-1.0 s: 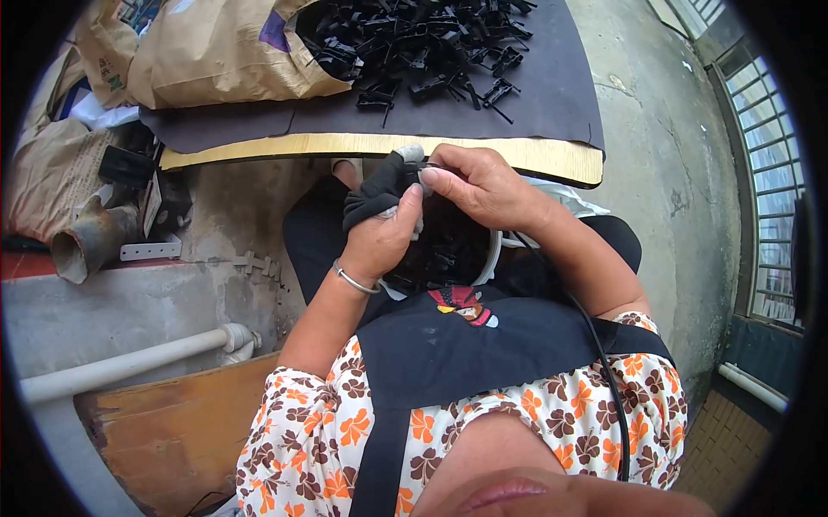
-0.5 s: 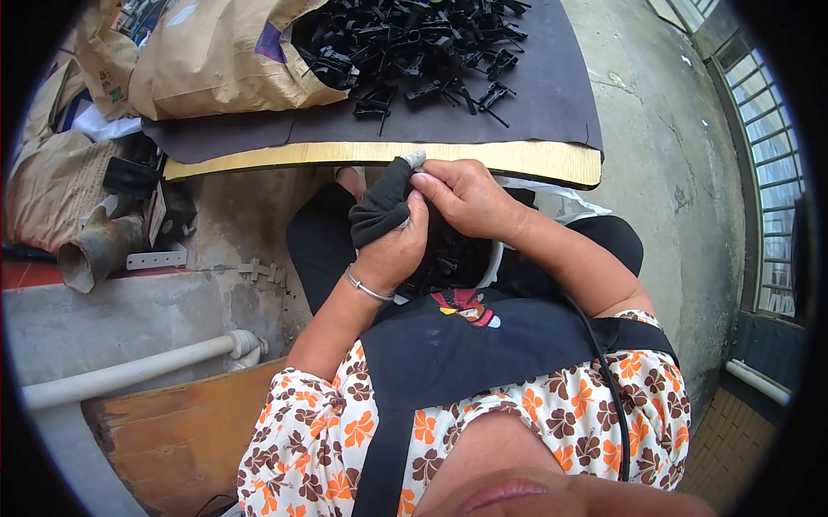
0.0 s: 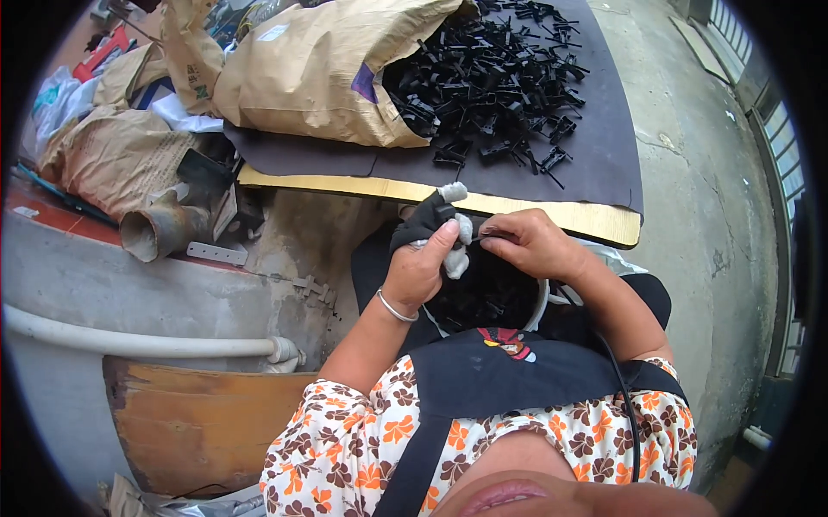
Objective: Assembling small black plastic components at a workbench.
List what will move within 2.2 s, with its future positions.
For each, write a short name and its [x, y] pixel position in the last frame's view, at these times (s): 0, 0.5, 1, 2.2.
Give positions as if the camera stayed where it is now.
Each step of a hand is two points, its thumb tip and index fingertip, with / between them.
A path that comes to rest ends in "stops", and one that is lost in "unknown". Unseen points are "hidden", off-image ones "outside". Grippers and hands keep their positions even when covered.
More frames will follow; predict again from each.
small black plastic component: [458, 238] [479, 245] [478, 235] hidden
thin metal pins: [481, 235] [495, 255] hidden [546, 190]
left hand: [451, 221]/[457, 192] [474, 239]/[477, 213] [485, 250]/[496, 234] [470, 272]/[483, 245]
right hand: [489, 244]/[484, 232] [497, 259]/[495, 251] [486, 242]/[492, 240] [536, 204]/[550, 204]

